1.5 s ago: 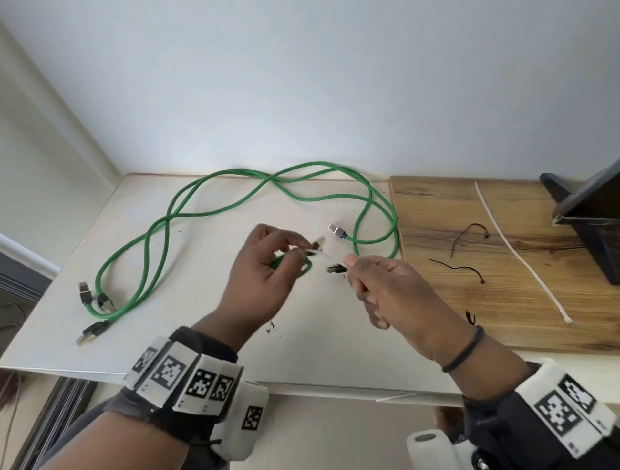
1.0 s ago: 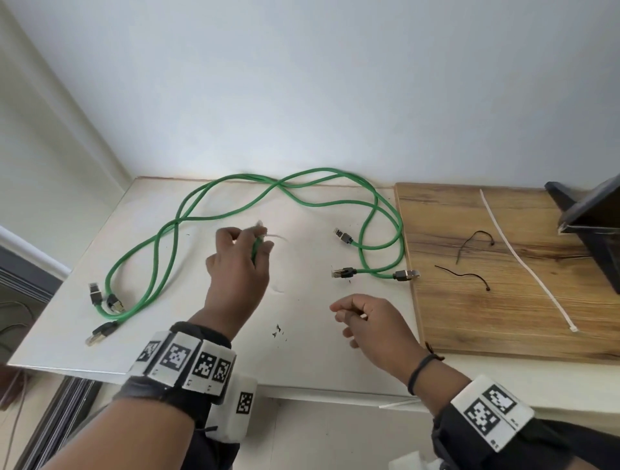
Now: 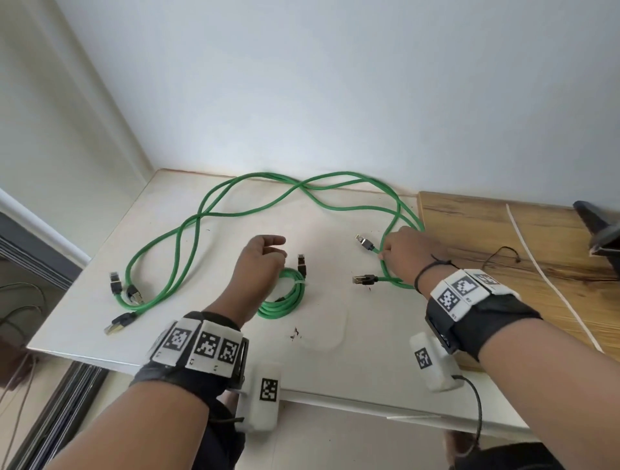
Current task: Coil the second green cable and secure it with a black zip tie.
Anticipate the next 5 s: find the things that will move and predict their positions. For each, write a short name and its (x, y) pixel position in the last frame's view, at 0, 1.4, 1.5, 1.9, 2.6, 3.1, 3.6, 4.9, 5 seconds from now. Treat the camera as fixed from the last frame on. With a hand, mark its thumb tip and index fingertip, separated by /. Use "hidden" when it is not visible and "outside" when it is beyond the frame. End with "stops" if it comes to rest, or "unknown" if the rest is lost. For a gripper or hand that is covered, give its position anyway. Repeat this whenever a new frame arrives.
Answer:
green ethernet cable: (281, 186) (186, 98) (156, 106) (63, 78) hidden (395, 57) outside (358, 279) (385, 271)
right hand: (383, 246)/(389, 247) (300, 180)/(309, 192) (282, 191)/(296, 203) (146, 100)/(157, 122) unknown

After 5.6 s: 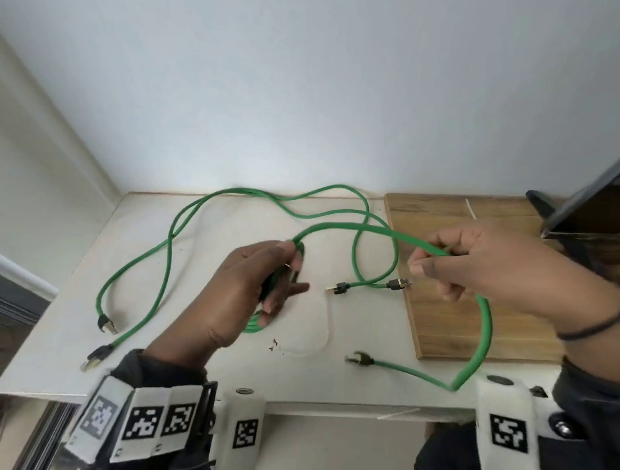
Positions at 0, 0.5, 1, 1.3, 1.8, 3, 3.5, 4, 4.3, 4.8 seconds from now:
green ethernet cable: (334, 228) (226, 218) (258, 288) (341, 285) (359, 306) (359, 327) (361, 322) (362, 319) (367, 304) (370, 314)
left hand: (288, 245)/(296, 272) (167, 204)/(157, 217) (231, 230)/(244, 225) (334, 291)/(330, 312) (335, 260)/(362, 290) (358, 302)/(373, 321) (352, 291)/(359, 326) (365, 287)/(357, 310) (379, 290)/(372, 312) (363, 282)/(373, 299)
right hand: (412, 264)/(412, 268) (412, 260)/(397, 251) (333, 338)/(324, 326) (397, 258)/(383, 256) (377, 271)/(370, 269) (369, 282)/(359, 278) (362, 317)/(345, 293) (371, 278)/(353, 292) (395, 252)/(367, 292) (375, 267)/(358, 292)

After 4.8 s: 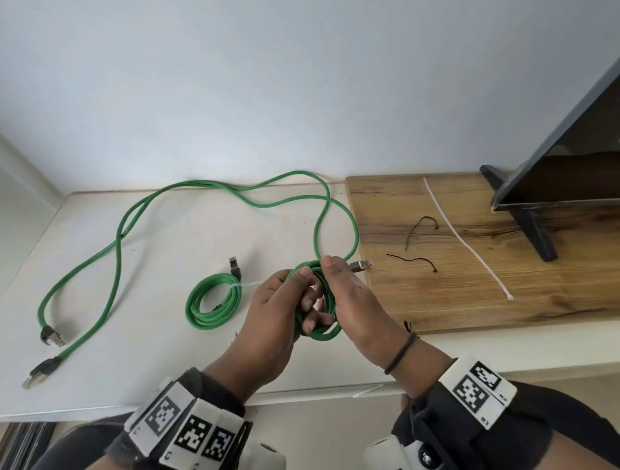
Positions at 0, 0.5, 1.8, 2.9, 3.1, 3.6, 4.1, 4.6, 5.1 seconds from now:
green ethernet cable: (318, 299) (319, 303) (294, 288) (288, 278) (265, 265) (292, 281) (282, 273) (293, 279) (291, 278)
black zip tie: (414, 259) (410, 262) (302, 286) (303, 286) (313, 281) (304, 284) (307, 282) (300, 284) (303, 289)
left hand: (308, 268)/(318, 284) (312, 279)/(318, 288) (286, 266)/(295, 285) (294, 274)/(291, 277) (269, 260)/(266, 263) (301, 282)/(293, 283) (287, 269)/(281, 271) (299, 278)/(293, 279) (297, 277)/(291, 276)
right hand: (320, 252)/(309, 279) (416, 261)/(409, 253) (305, 293)/(301, 286) (309, 289)/(302, 278) (321, 285)/(315, 270) (304, 289)/(306, 275) (319, 286)/(313, 294) (304, 285)/(302, 295) (310, 285)/(305, 294)

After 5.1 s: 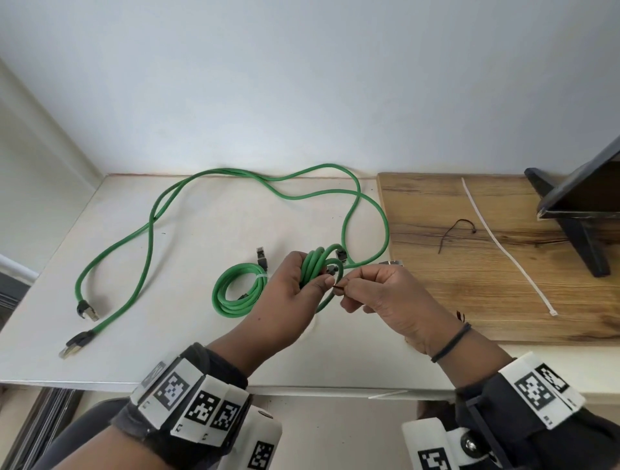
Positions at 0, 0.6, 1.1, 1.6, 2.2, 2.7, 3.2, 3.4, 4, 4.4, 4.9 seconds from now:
green ethernet cable: (323, 274) (302, 268) (322, 273) (344, 274) (339, 273) (333, 281) (340, 289) (346, 292) (342, 297) (341, 296) (343, 291)
black zip tie: (337, 287) (353, 271) (336, 292) (340, 295) (346, 298) hidden hidden hidden hidden hidden hidden
left hand: (329, 273)/(323, 272) (312, 262)/(303, 264) (329, 277)/(319, 278) (349, 281)/(343, 292) (338, 279)/(330, 294) (312, 268)/(312, 294) (329, 273)/(330, 295) (336, 275)/(337, 295) (335, 273)/(349, 304) (334, 274)/(349, 299) (329, 274)/(323, 280)
right hand: (342, 283)/(336, 291) (373, 284)/(351, 275) (336, 292)/(337, 298) (338, 289)/(339, 282) (335, 285)/(329, 273) (325, 288)/(322, 278) (332, 290)/(338, 284) (334, 294)/(336, 287) (336, 299)/(334, 295) (332, 296)/(323, 290) (336, 295)/(324, 287)

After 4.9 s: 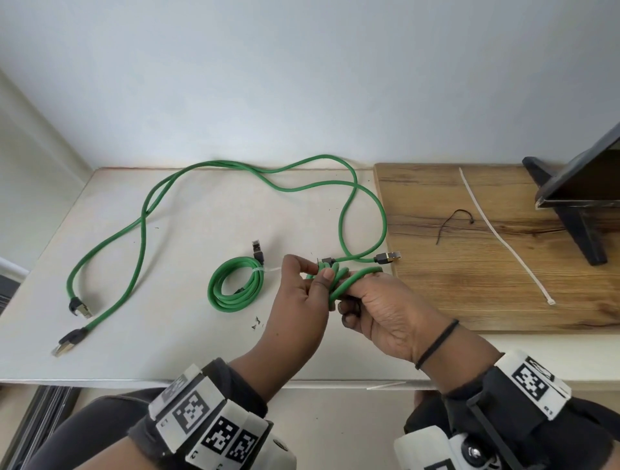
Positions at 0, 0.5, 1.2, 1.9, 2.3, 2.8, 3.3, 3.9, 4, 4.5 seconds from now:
green ethernet cable: (340, 283) (331, 288) (330, 270) (327, 270) (331, 280) (339, 289) (335, 284) (332, 278) stops
black zip tie: hidden hidden hidden (345, 265) (351, 257) (352, 258) (349, 273) (350, 281) stops
left hand: (325, 266)/(320, 273) (319, 268)/(312, 272) (340, 273)/(332, 281) (334, 265)/(318, 268) (346, 272)/(325, 276) (343, 274)/(328, 277) (345, 275)/(329, 275) (347, 287)/(328, 280) (345, 284)/(325, 278) (344, 285)/(323, 279)
right hand: (333, 287)/(321, 279) (341, 298)/(351, 310) (337, 258)/(338, 263) (346, 246)/(350, 250) (345, 250)/(356, 238) (346, 271)/(352, 244) (346, 279)/(345, 276) (353, 290)/(348, 274) (351, 287)/(344, 277) (351, 289)/(360, 287)

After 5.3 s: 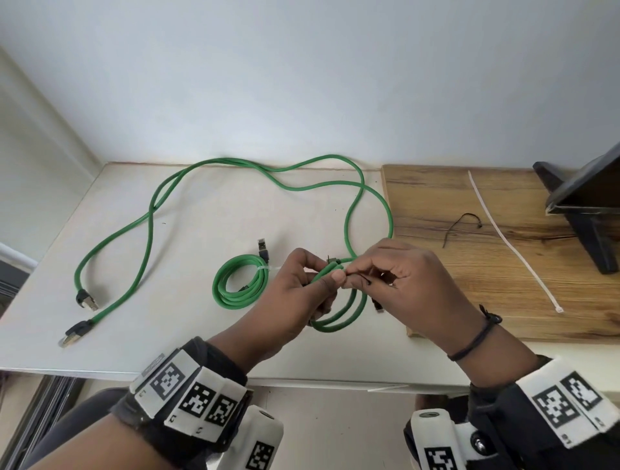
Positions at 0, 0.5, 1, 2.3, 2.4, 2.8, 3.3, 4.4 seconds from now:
green ethernet cable: (339, 296) (332, 272) (342, 267) (335, 274) (333, 279) (341, 301) (351, 312) (333, 310)
black zip tie: (355, 275) (339, 265) hidden hidden hidden hidden hidden hidden
left hand: (340, 272)/(326, 271) (331, 255)/(313, 237) (357, 272)/(331, 263) (339, 271)/(330, 278) (334, 266)/(325, 278) (333, 259)/(338, 282) (350, 271)/(351, 287) (336, 268)/(347, 282)
right hand: (345, 280)/(344, 271) (338, 262)/(344, 278) (338, 278)/(326, 271) (346, 280)/(341, 289) (342, 276)/(340, 290) (338, 274)/(332, 269) (356, 269)/(352, 266) (346, 275)/(340, 272)

